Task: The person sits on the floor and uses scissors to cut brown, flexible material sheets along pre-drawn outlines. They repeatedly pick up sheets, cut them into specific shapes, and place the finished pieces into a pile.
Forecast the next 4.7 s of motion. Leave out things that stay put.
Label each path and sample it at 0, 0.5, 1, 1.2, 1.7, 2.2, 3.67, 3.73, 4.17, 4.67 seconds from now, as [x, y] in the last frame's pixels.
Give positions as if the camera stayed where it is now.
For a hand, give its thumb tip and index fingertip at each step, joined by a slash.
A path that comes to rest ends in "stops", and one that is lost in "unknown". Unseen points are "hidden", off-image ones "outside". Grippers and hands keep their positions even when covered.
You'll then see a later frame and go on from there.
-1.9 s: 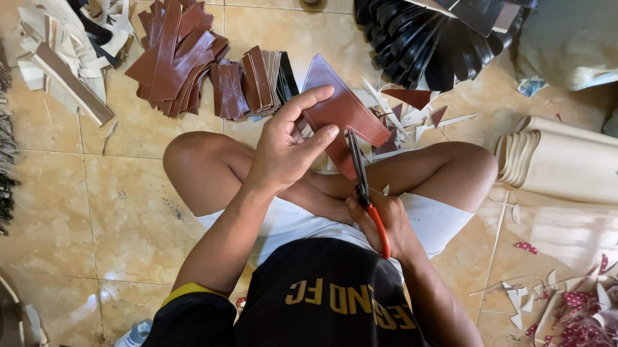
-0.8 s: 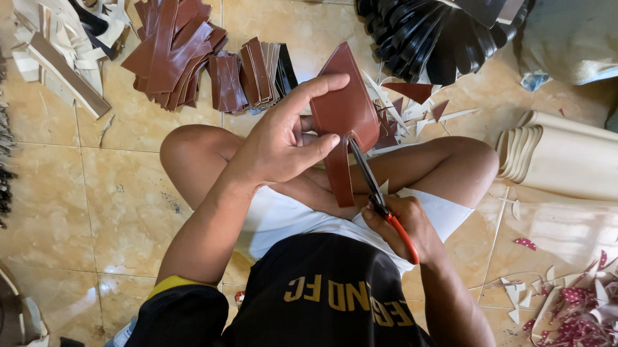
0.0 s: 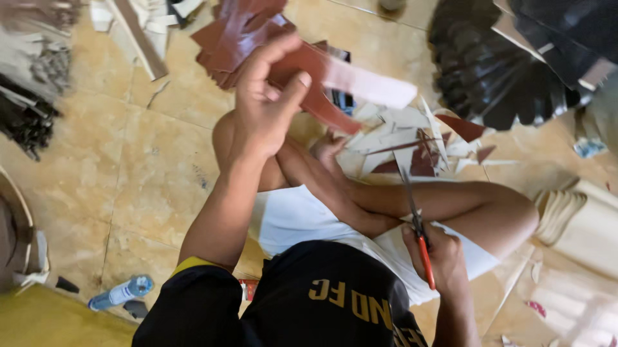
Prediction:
orange-handled scissors: [418, 226] [442, 223] [463, 221] [470, 220] [471, 240] [480, 234] outside outside outside outside
brown forked leather piece: [311, 77] [251, 41] [237, 22] stops
left hand: [306, 75]/[295, 37] [241, 66]/[235, 54] [336, 119]/[336, 115] [383, 82]/[381, 64] outside outside outside outside outside outside
right hand: [403, 228]/[416, 236] [360, 157]/[365, 147] [324, 155]/[332, 151] [435, 197]/[446, 200] [461, 226]/[464, 237] [475, 205]/[480, 215] outside outside outside outside

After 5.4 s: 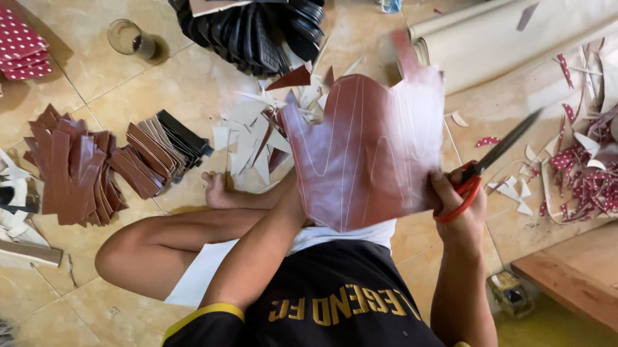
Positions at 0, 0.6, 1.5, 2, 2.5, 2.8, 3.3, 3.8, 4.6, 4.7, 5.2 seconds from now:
orange-handled scissors: [473, 172] [401, 271] [387, 248] [384, 234] [383, 229] [375, 219] [365, 191] [362, 183] [359, 147] [346, 153] [305, 199]
brown outlined leather sheet with narrow tab: [367, 154] [385, 143] [385, 139] [393, 144] [399, 145] [399, 141] [405, 138] [410, 132] [378, 143] stops
brown forked leather cutout: hidden hidden hidden hidden hidden hidden hidden hidden [245, 139] [262, 146] [197, 111]
left hand: [317, 130]/[356, 132] [365, 201]/[367, 171] [370, 203]/[366, 171] [368, 195]/[360, 165] [363, 189]/[355, 162] [359, 194]/[350, 167] [352, 199]/[345, 173] [348, 205]/[342, 177] [282, 210]/[239, 176] [276, 181]/[243, 150] [255, 177]/[210, 121]
right hand: [441, 171]/[451, 181] [396, 282]/[402, 282] [380, 259]/[390, 270] [375, 240]/[379, 252] [370, 236]/[374, 250] [367, 224]/[365, 240] [354, 210]/[354, 209] [358, 195]/[360, 205] [317, 173]/[314, 171] [309, 182]/[307, 183] [290, 217]/[296, 198]

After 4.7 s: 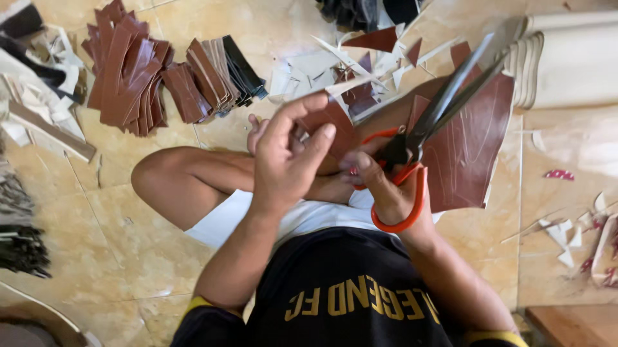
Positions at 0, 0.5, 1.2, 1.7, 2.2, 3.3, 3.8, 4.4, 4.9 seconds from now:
orange-handled scissors: [412, 143] [352, 180] [355, 177] [356, 181] [362, 168] [365, 206] [382, 216] [375, 200] [364, 147]
brown forked leather cutout: [328, 111] [285, 49] [301, 62] [288, 77] [306, 92] [321, 188] [343, 164] [335, 151] [346, 176]
left hand: [335, 152]/[312, 108] [319, 141]/[296, 64] [321, 147]/[296, 63] [305, 125]/[280, 47] [315, 134]/[272, 58] [290, 189]/[302, 108] [321, 185]/[317, 113] [319, 156]/[295, 89] [331, 157]/[309, 97]
right hand: [363, 162]/[358, 163] [332, 193]/[340, 176] [333, 193]/[342, 187] [344, 195]/[350, 199] [343, 190]/[353, 199] [383, 235]/[379, 236] [380, 248]/[367, 246] [350, 212]/[347, 211] [337, 150]/[337, 141]

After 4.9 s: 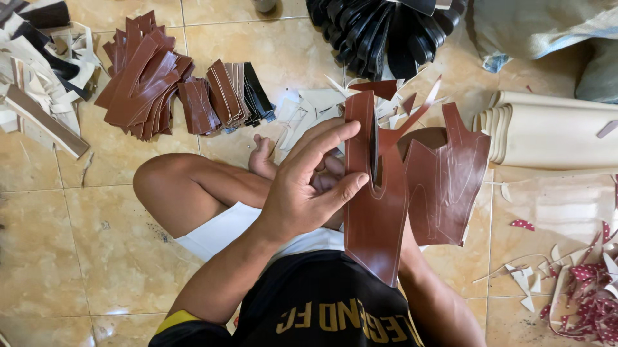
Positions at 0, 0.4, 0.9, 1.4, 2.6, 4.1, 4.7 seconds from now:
orange-handled scissors: [376, 178] [373, 183] [390, 217] [437, 149] [380, 211] [386, 229] [493, 229]
brown forked leather cutout: [375, 198] [374, 212] [381, 167] [381, 157] [356, 124] [69, 78] [175, 78]
left hand: [362, 180]/[355, 126] [362, 180]/[355, 127] [327, 158]/[273, 114] [354, 173]/[353, 143] [339, 148]/[346, 137] [68, 90]/[80, 82] [404, 225]/[393, 198]
right hand: [353, 177]/[351, 170] [353, 191]/[353, 171] [405, 226]/[359, 207] [401, 169]/[412, 162] [370, 224]/[381, 237] [372, 234]/[374, 238] [478, 227]/[477, 228]

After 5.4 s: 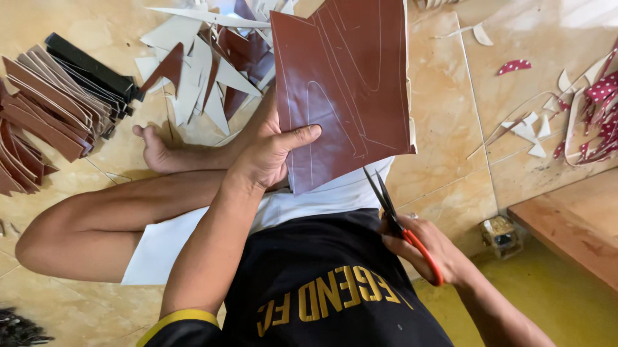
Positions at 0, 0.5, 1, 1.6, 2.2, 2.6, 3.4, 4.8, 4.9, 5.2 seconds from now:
orange-handled scissors: [392, 218] [385, 197] [379, 189] [377, 187] [372, 184] [372, 183] [377, 189] [338, 172] [338, 173] [298, 185]
brown outlined leather sheet with narrow tab: [348, 87] [348, 94] [355, 110] [364, 118] [363, 118] [374, 102] [380, 81] stops
tapered brown leather panel: hidden hidden hidden hidden hidden hidden [301, 163] [161, 119] [153, 127] [90, 109]
left hand: [323, 129]/[309, 70] [324, 136]/[315, 81] [327, 163]/[322, 114] [334, 181]/[339, 152] [328, 138]/[318, 95] [330, 136]/[320, 96] [306, 159]/[309, 126] [177, 160]/[168, 134] [189, 166]/[179, 131] [202, 173]/[182, 132]
right hand: [386, 237]/[387, 230] [375, 211]/[388, 222] [370, 206]/[375, 210] [378, 212]/[368, 201] [371, 207]/[372, 201] [369, 201]/[373, 210] [368, 205]/[373, 206] [322, 187]/[331, 182] [321, 188]/[330, 186] [287, 211]/[287, 185]

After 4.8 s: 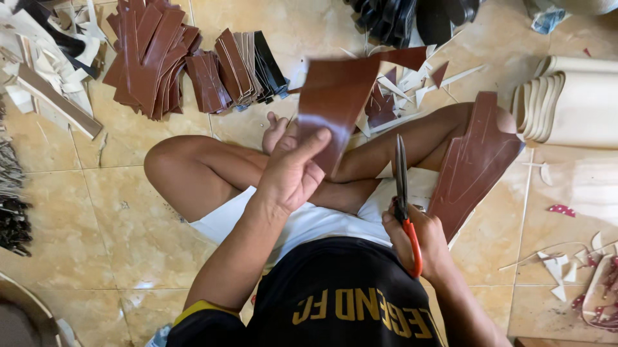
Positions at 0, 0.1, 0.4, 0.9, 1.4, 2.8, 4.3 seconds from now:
orange-handled scissors: [403, 212] [405, 212] [389, 200] [399, 205] [411, 185] [406, 175] [384, 195]
tapered brown leather panel: [331, 106] [326, 108] [330, 77] [340, 83] [362, 94] [364, 170] [376, 59]
left hand: [323, 136]/[323, 117] [333, 144]/[334, 120] [365, 150]/[366, 120] [374, 155]/[378, 124] [379, 160]/[388, 132] [366, 177]/[376, 159] [359, 149]/[355, 84]
right hand: [386, 217]/[390, 218] [387, 217]/[390, 219] [373, 214]/[375, 198] [379, 205]/[385, 212] [386, 195]/[389, 183] [381, 177]/[383, 190] [363, 206]/[370, 195]

